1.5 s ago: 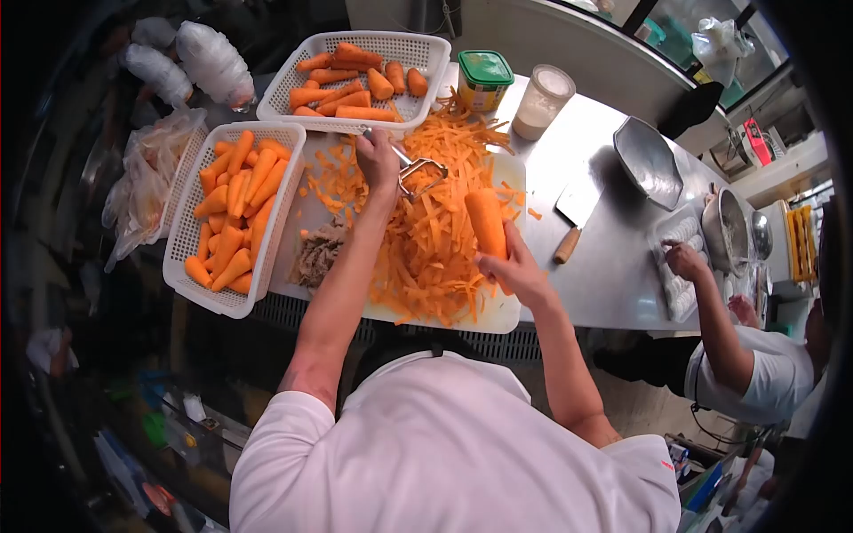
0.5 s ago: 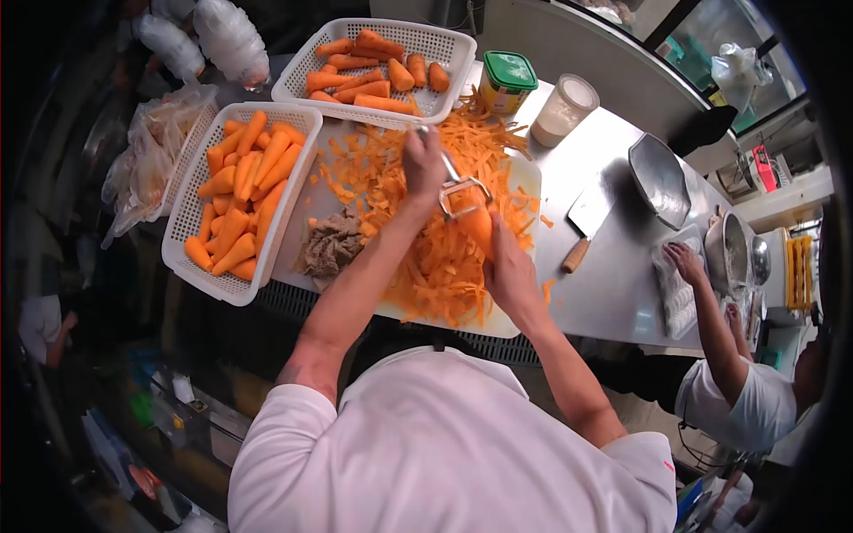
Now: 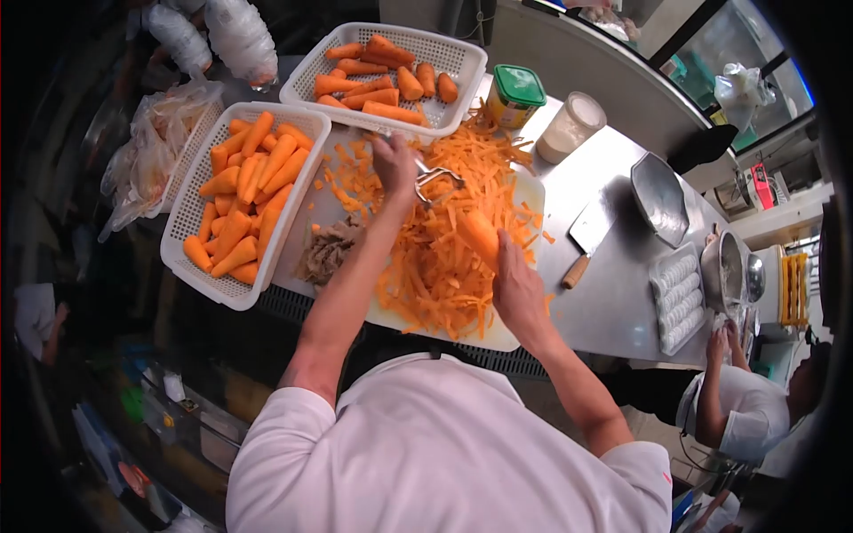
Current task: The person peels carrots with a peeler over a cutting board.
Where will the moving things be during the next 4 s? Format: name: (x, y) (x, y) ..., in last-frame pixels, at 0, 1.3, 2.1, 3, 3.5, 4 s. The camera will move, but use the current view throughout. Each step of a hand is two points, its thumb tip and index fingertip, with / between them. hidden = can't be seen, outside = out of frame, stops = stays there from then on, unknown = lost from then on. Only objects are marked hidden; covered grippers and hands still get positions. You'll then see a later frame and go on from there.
metal vegetable peeler: (426, 175) (329, 245) (391, 184) (418, 171) (459, 182) (488, 194)
long carrot: (482, 240) (242, 152) stops
large thick carrot: (393, 113) (386, 115) (480, 139) (451, 206) (475, 213) (497, 215)
left hand: (398, 128)/(402, 143) (306, 243)/(304, 247) (379, 206)/(381, 179) (422, 195)/(423, 197) (468, 207)/(461, 209) (482, 215)/(484, 189)
right hand: (507, 274)/(507, 231) (384, 107)/(386, 97) (521, 102)/(474, 105) (467, 203)/(488, 181) (498, 183)/(494, 177) (544, 189)/(511, 182)

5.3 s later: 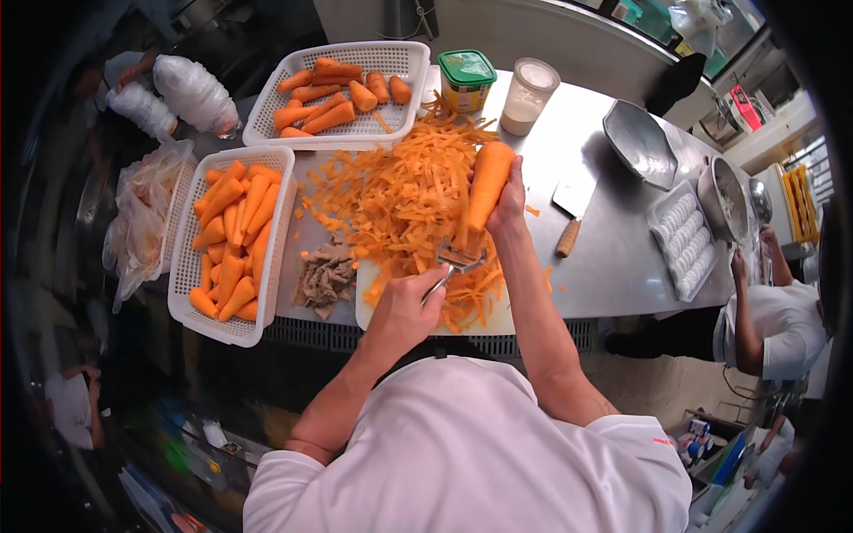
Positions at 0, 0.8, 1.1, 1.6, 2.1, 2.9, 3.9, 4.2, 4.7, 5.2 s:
metal vegetable peeler: (450, 266) (451, 203) (441, 167) (446, 171) (453, 195) (446, 173) (451, 266) (449, 200) (454, 265) (449, 254)
large thick carrot: (488, 184) (478, 185) (471, 192) (472, 195) (477, 190) (472, 193) (483, 187) (477, 180) (486, 187) (482, 192)
left hand: (437, 273)/(441, 248) (444, 236)/(446, 212) (440, 193)/(439, 172) (444, 200)/(443, 179) (451, 228)/(451, 203) (445, 203)/(446, 183) (438, 266)/(443, 240) (448, 236)/(450, 211) (440, 273)/(446, 249) (444, 282)/(450, 257)
right hand: (524, 157)/(484, 152) (514, 154)/(475, 149) (510, 159)/(470, 152) (503, 157)/(464, 157) (511, 157)/(470, 152) (507, 158)/(467, 155) (518, 162)/(482, 151) (505, 150)/(471, 149) (518, 157)/(486, 151) (511, 168)/(482, 163)

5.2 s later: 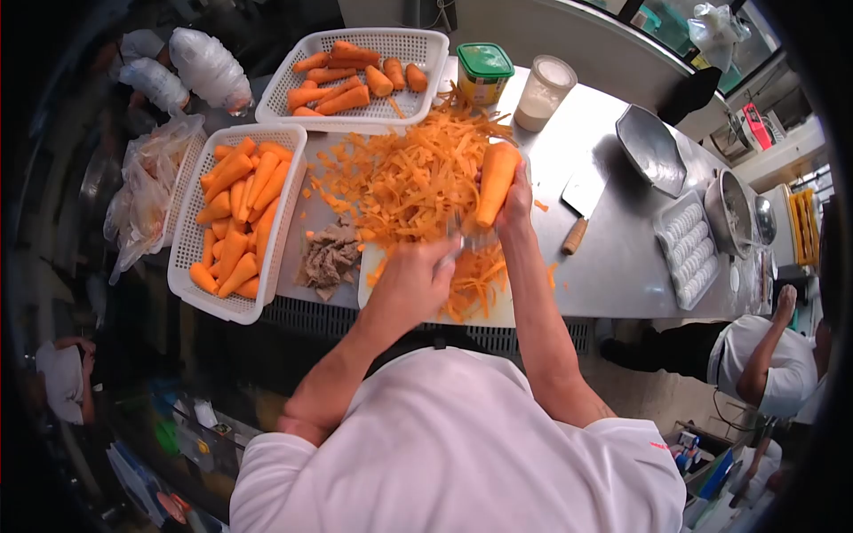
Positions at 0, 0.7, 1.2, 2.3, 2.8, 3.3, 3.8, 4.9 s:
metal vegetable peeler: (460, 239) (408, 226) (439, 168) (436, 176) (447, 170) (444, 168) (426, 156) (453, 176)
large thick carrot: (494, 183) (491, 182) (466, 218) (462, 204) (464, 201) (471, 199) (470, 203) (467, 209)
left hand: (453, 266)/(461, 242) (379, 246)/(379, 233) (419, 122)/(425, 133) (409, 135)/(410, 144) (424, 129)/(422, 141) (422, 120)/(422, 130) (417, 119)/(410, 126) (442, 138)/(428, 142)
right hand: (525, 160)/(495, 153) (505, 155)/(481, 157) (457, 228)/(457, 208) (462, 234)/(465, 201) (465, 233)/(479, 191) (464, 220)/(477, 174) (469, 227)/(486, 174) (470, 239)/(483, 188)

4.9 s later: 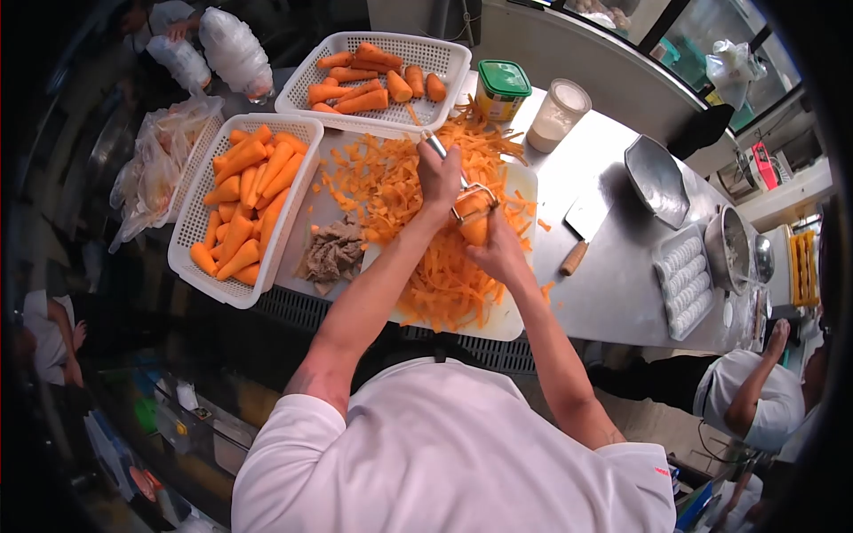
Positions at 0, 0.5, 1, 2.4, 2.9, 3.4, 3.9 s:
metal vegetable peeler: (462, 187) (437, 168) (468, 179) (480, 185) (478, 182) (431, 160) (344, 241)
large thick carrot: (473, 220) (474, 221) (477, 221) (482, 230) (483, 231) (489, 238) (509, 195)
left hand: (457, 148)/(443, 150) (423, 131)/(419, 138) (462, 140)/(454, 145) (484, 148)/(473, 152) (479, 142)/(468, 147) (423, 124)/(415, 131) (341, 212)/(340, 219)
right hand: (473, 249)/(490, 200) (474, 248)/(488, 200) (480, 247)/(500, 202) (496, 259)/(516, 217) (499, 263)/(520, 217) (497, 259)/(514, 217) (498, 190)/(507, 171)

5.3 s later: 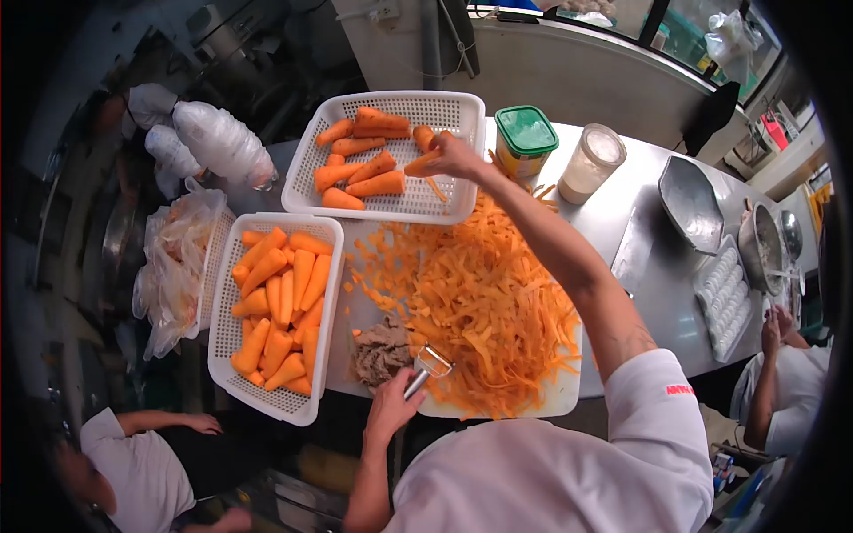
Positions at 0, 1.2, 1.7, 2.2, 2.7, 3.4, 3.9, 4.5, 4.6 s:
metal vegetable peeler: (424, 373) (522, 364) (524, 368) (546, 317) (544, 309) (543, 316) (545, 308) (529, 365) (526, 317)
short stubby carrot: (425, 164) (549, 287) (554, 285) (557, 298) (552, 294) (551, 304) (554, 302) (561, 288) (549, 298)
left hand: (423, 391)/(414, 376) (521, 373)/(520, 352) (526, 392)/(525, 369) (545, 345)/(540, 322) (541, 340)/(538, 318) (541, 344)/(539, 320) (541, 332)/(539, 308) (526, 391)/(527, 370) (524, 340)/(521, 317)
right hand: (427, 166)/(433, 149) (578, 256)/(548, 252) (588, 269)/(560, 257) (589, 274)/(556, 267) (581, 271)/(548, 264) (583, 274)/(550, 268) (589, 270)/(553, 269) (593, 267)/(561, 259) (580, 269)/(547, 263)

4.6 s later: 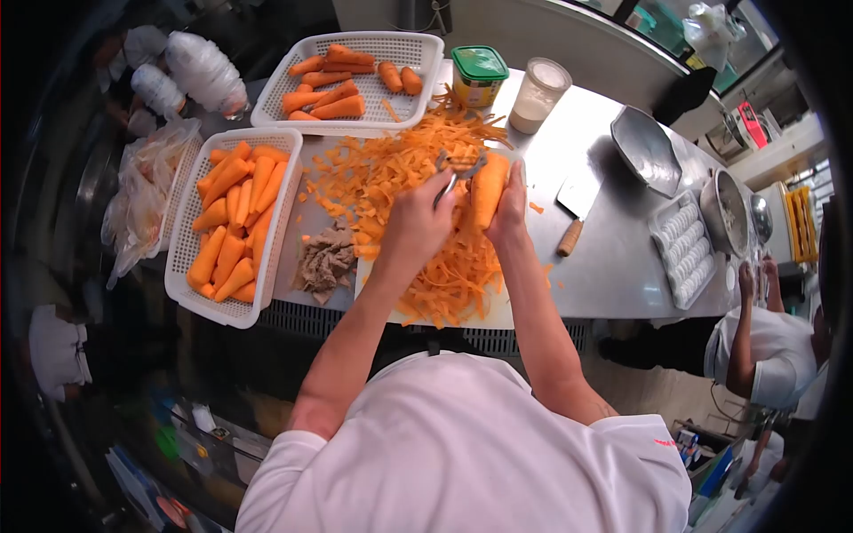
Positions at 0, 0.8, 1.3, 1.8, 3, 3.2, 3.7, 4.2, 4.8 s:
metal vegetable peeler: (454, 176) (452, 181) (461, 171) (464, 220) (421, 197) (409, 179) (418, 175) (401, 167) (423, 183)
short stubby carrot: (488, 189) (485, 192) (481, 191) (493, 183) (450, 234) (459, 239) (459, 227) (462, 236) (451, 232)
left hand: (453, 197)/(451, 179) (452, 200)/(452, 181) (457, 197)/(455, 176) (464, 247)/(462, 226) (404, 149)/(409, 158) (384, 135)/(389, 145) (395, 130)/(396, 142) (375, 125)/(374, 137) (390, 134)/(389, 147)
right hand: (517, 163)/(486, 157) (514, 165)/(482, 159) (507, 162)/(476, 157) (518, 161)/(486, 156) (446, 259)/(444, 218) (452, 264)/(452, 223) (457, 245)/(468, 210) (462, 255)/(470, 230) (444, 262)/(450, 225)

